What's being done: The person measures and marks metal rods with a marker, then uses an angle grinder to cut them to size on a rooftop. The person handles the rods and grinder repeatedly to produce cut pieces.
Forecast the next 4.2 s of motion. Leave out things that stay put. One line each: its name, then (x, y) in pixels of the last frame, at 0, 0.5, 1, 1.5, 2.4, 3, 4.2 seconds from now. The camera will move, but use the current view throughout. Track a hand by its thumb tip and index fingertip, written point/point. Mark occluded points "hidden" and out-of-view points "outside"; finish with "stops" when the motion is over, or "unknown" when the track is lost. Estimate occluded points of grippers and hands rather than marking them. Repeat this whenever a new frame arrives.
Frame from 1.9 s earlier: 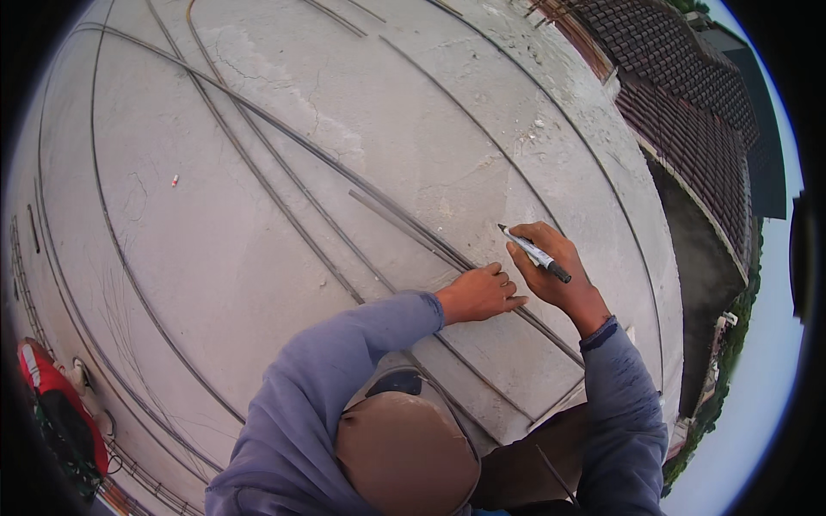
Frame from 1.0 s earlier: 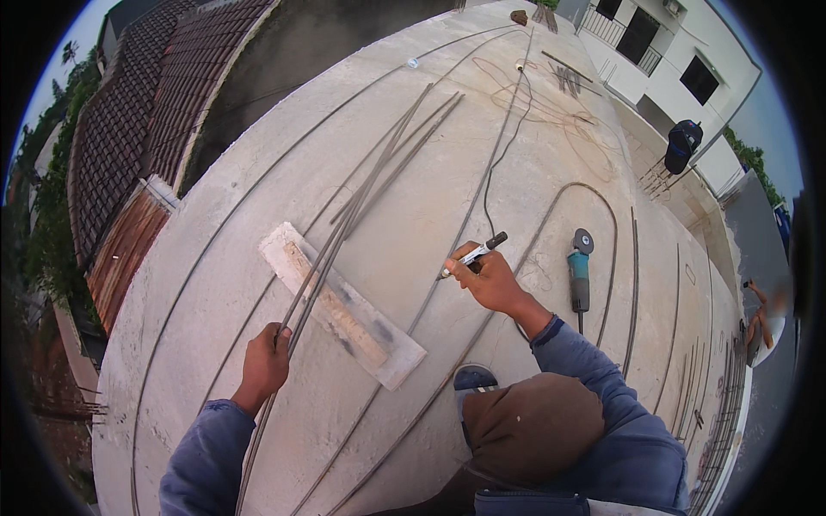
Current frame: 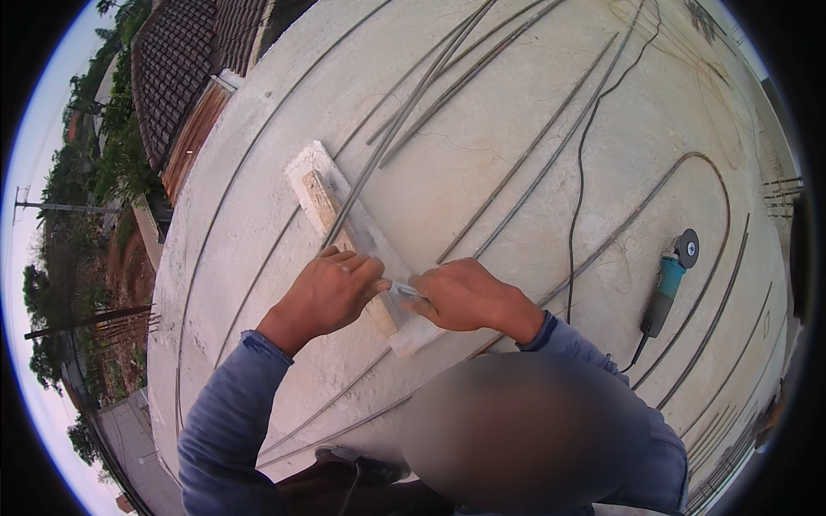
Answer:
silver marker pen: (408, 290) (395, 302) (397, 320) (396, 360) (432, 302) (438, 333) (411, 331)
black marker cap: (432, 244) (375, 297) (378, 323) (381, 349) (349, 299) (299, 314) hidden
long doubled steel rods: (333, 235) (333, 235) (333, 235) (333, 235) (333, 235) (304, 295) (304, 288)
left hand: (384, 288)/(373, 278) (367, 297)/(354, 315) (365, 326)/(353, 329) (361, 358)/(353, 354) (303, 331)/(306, 333) (281, 312)/(287, 343) (386, 356)/(374, 345)
right hand: (409, 305)/(427, 296) (413, 307)/(421, 304) (391, 341)/(410, 326) (394, 384)/(417, 371) (391, 333)/(411, 319) (391, 364)/(404, 343) (394, 346)/(400, 332)

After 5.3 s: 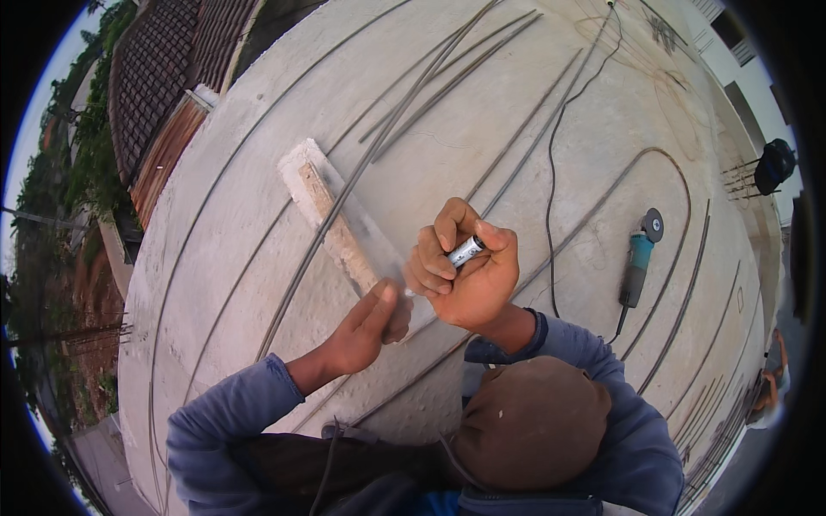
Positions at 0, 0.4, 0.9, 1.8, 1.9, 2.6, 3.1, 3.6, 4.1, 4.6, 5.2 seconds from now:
silver marker pen: (463, 253) (450, 245) (451, 244) (535, 199) stops
teal angle grinder: (640, 257) (640, 257) (640, 257) (638, 249) (639, 249) (626, 271) (626, 271) (626, 271) (637, 242) (651, 216) (416, 206)
wooden plastering float: (346, 235) (346, 235) (346, 235) (346, 235) (346, 235) (329, 258) (316, 264) (324, 269) stops
long doubled steel rods: (305, 264) (305, 264) (305, 264) (301, 268) (301, 275) (299, 284) (309, 279) (312, 291) (292, 296) (301, 303) (301, 303)
left hand: (388, 287)/(407, 310) (396, 266)/(403, 280) (421, 278)/(405, 284) (300, 272)/(293, 272) (300, 277)/(300, 289) (298, 278)/(301, 304) (307, 274)/(314, 297) (302, 288)/(312, 307) (282, 297)/(282, 312) (394, 312)/(387, 293) (479, 274)/(441, 251)
right hand: (482, 219)/(453, 247) (484, 208)/(456, 235) (476, 210)/(465, 236) (625, 271)/(652, 265) (626, 274)/(651, 268) (362, 307)/(357, 261) (365, 306)/(353, 267) (501, 264)/(514, 247) (610, 270)/(643, 270) (616, 240)/(597, 213) (477, 198)/(437, 218)

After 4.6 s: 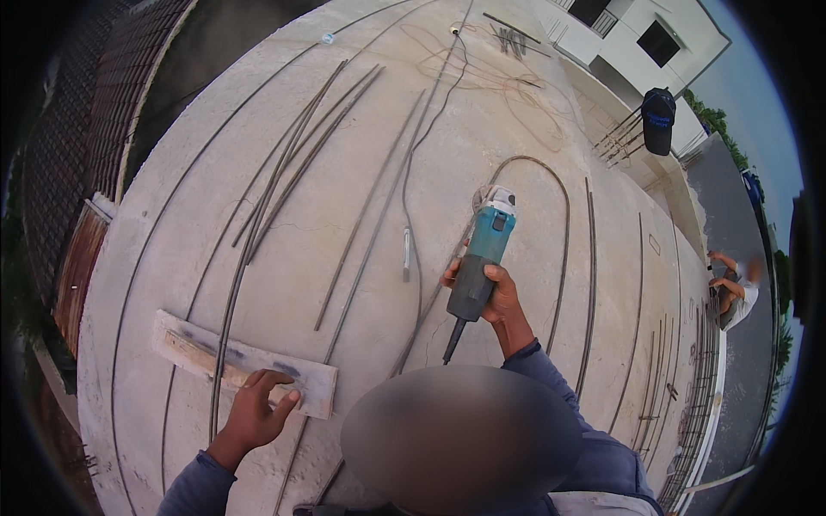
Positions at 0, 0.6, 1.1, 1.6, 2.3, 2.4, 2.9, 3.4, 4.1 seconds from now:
teal angle grinder: (485, 248) (265, 309) (225, 381) (172, 414) (202, 410) (203, 408) (207, 404) (213, 400) (208, 406)
long doubled steel rods: (217, 384) (217, 384) (217, 384) (217, 384) (232, 380) stops
left hand: (299, 393)/(289, 378) (366, 340)/(329, 327) (349, 354)/(301, 329) (314, 386)/(314, 362) (216, 390)/(225, 405) stops
right hand: (486, 268)/(465, 248) (342, 273)/(315, 300) (304, 273)/(295, 310) (267, 369)/(270, 344) (261, 390)/(263, 353) stops

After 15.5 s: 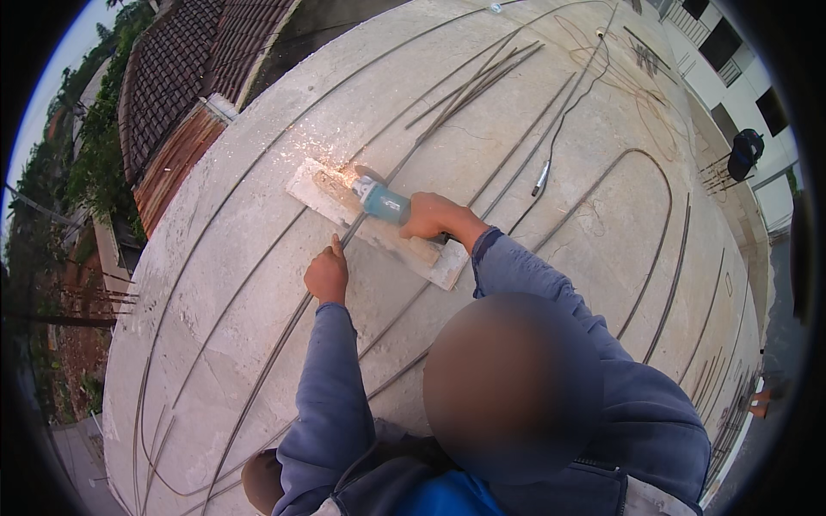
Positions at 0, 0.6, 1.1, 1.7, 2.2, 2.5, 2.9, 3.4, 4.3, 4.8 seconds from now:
teal angle grinder: (386, 204) (385, 204) (386, 204) (417, 194) (441, 191) (454, 205) (458, 213) (469, 181) (486, 176) (511, 169)
long doubled steel rods: (341, 248) (340, 247) (340, 248) (338, 245) (363, 228) (363, 228) (363, 228) (363, 228) (283, 305) (317, 317)
left hand: (337, 238)/(334, 256) (337, 238)/(335, 257) (336, 239)/(334, 259) (331, 240)/(326, 252) (441, 218)/(416, 199) (464, 224)/(432, 204) (469, 233)/(436, 215) (403, 283)/(389, 275) (334, 289)/(322, 299) (359, 314)/(345, 324)
right hand: (406, 236)/(420, 218) (405, 237)/(420, 217) (404, 236)/(419, 219) (426, 229)/(439, 207) (439, 227)/(453, 209) (452, 235)/(464, 220) (455, 242)/(466, 226) (468, 215)/(471, 205) (481, 212)/(485, 198) (501, 206)/(506, 191)

